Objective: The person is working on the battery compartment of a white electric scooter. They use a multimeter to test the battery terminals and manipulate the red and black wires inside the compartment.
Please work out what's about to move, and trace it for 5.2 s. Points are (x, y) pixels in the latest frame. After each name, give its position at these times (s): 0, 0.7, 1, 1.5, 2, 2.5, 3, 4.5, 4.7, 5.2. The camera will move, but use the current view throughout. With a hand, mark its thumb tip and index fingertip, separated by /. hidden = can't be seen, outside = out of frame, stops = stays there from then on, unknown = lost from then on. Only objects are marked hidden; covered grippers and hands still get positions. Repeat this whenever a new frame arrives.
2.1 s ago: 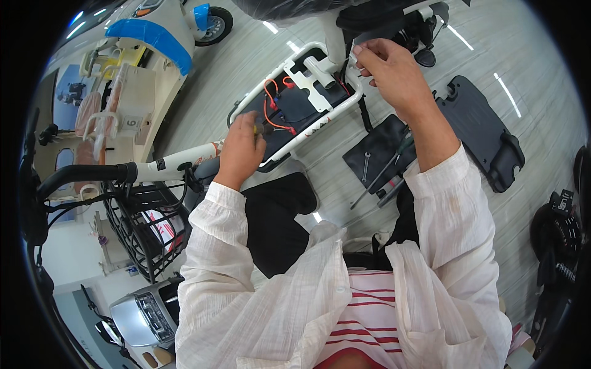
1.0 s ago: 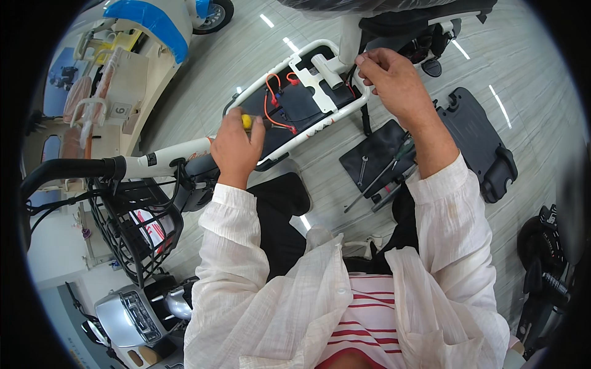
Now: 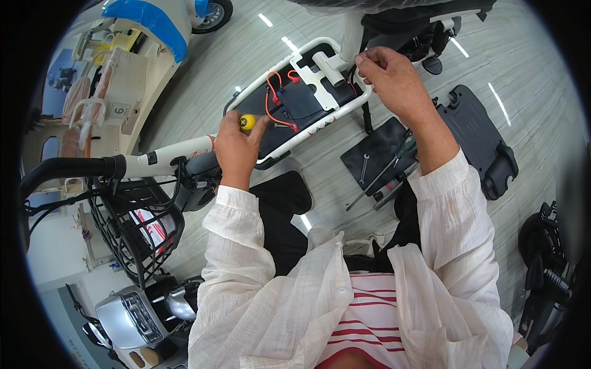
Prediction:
left hand: (263, 120)/(244, 114) (266, 120)/(249, 110) (253, 116)/(233, 120) (268, 122)/(252, 116) (267, 118)/(247, 117) (268, 119)/(246, 115) (265, 116)/(247, 109) (266, 116)/(253, 106) (262, 116)/(246, 104) (262, 117)/(246, 102)

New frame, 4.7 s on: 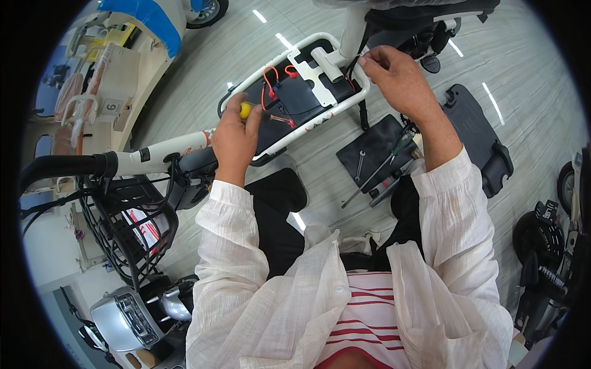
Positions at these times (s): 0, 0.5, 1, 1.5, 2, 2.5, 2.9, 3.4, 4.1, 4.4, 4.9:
yellow and black screwdriver: (251, 112) (253, 111) (251, 111) (253, 113) (250, 111) (255, 113) (253, 113) (238, 112) (236, 118) (226, 112) (249, 113)
left hand: (259, 111)/(243, 98) (259, 112)/(243, 96) (261, 111)/(244, 96) (265, 111)/(243, 94) (260, 109)/(240, 99) (246, 105)/(228, 101) (209, 108)/(214, 109) (190, 114)/(200, 115) (193, 114)/(196, 117) (213, 105)/(197, 104) (244, 104)/(226, 100)
right hand: (361, 59)/(366, 62) (360, 61)/(367, 62) (359, 62)/(365, 63) (358, 64)/(364, 66) (354, 67)/(362, 68) (352, 71)/(359, 70) (345, 129)/(337, 99) (347, 117)/(351, 117) (360, 123)/(369, 112) (356, 125)/(364, 110) (360, 128)/(365, 110)

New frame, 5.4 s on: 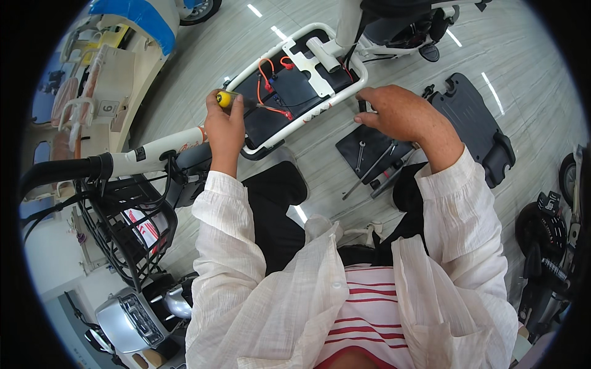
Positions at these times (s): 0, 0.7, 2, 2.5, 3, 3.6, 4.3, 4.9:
yellow and black screwdriver: (242, 103) (299, 121) (359, 53) (367, 54) (366, 56) (355, 55) stops
left hand: (240, 97)/(224, 94) (271, 94)/(271, 89) (288, 116)/(281, 121) (235, 126)/(227, 132) (247, 133)/(250, 138) (247, 125)/(253, 130) (236, 115)/(238, 121) (235, 101)/(235, 115)
right hand: (362, 120)/(365, 100) (315, 137)/(317, 95) (339, 57)/(344, 64) (345, 56)/(350, 64) (346, 59)/(351, 65) (336, 60)/(344, 66) (336, 59)/(343, 64) (333, 58)/(342, 61)

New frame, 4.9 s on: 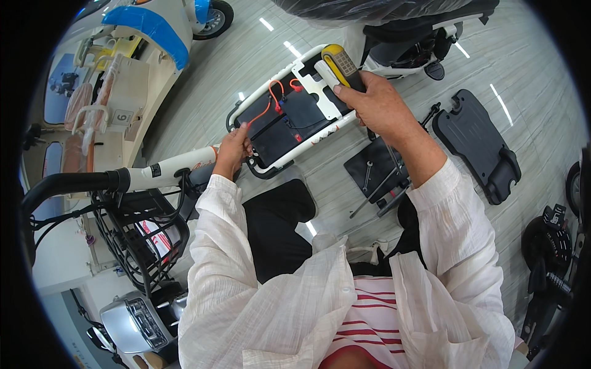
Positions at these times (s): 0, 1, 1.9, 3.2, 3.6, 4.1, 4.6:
left hand: (245, 123)/(246, 136) (275, 143)/(275, 135) (268, 147)/(261, 145) (256, 129)/(248, 142) (264, 126)/(252, 137) (257, 144)/(257, 150) (258, 157)/(252, 152)

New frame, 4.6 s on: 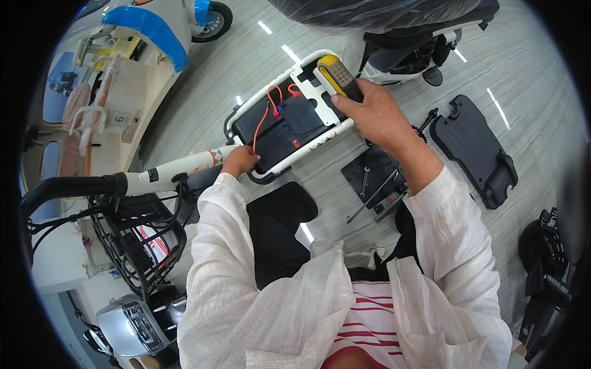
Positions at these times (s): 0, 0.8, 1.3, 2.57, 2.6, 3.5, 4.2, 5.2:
yellow and black screwdriver: (353, 91) (359, 91) (362, 92) (414, 143) (410, 142) (279, 104) (261, 112) (238, 117)
left hand: (258, 160)/(252, 155) (285, 144)/(287, 123) (277, 143)/(284, 124) (280, 154)/(280, 121) (280, 154)/(281, 121) (293, 137)/(287, 121) (294, 138)/(287, 121) (290, 137)/(283, 123)
right hand: (335, 98)/(347, 98) (343, 96)/(354, 100) (345, 98)/(356, 100) (399, 92)/(408, 95) (395, 87)/(405, 93) (297, 75)/(292, 93) (273, 87)/(275, 104) (231, 105)/(238, 116)

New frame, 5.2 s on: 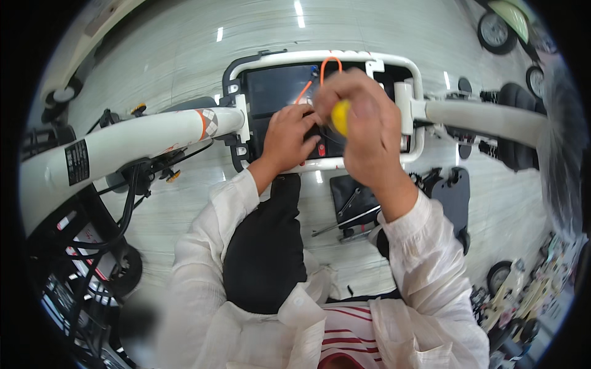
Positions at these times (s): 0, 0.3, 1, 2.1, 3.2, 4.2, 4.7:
yellow and black screwdriver: (339, 117) (332, 114) (340, 105) hidden (334, 111) (362, 141) (362, 135)
metal-handled hammer: (360, 234) (366, 230) (377, 223) (449, 213) (436, 184) (360, 242) (432, 272)
left hand: (315, 134)/(317, 112) (358, 137)/(364, 75) (370, 99)/(354, 93) (370, 109)/(353, 102) (362, 122)/(357, 110) (384, 151)/(372, 140) (393, 147)/(377, 142)
right hand: (356, 95)/(324, 104) (327, 103)/(329, 86) (373, 224)/(373, 226) (423, 254)/(437, 241) (420, 224)/(428, 213) (361, 234)/(356, 240) (410, 159)/(437, 104)

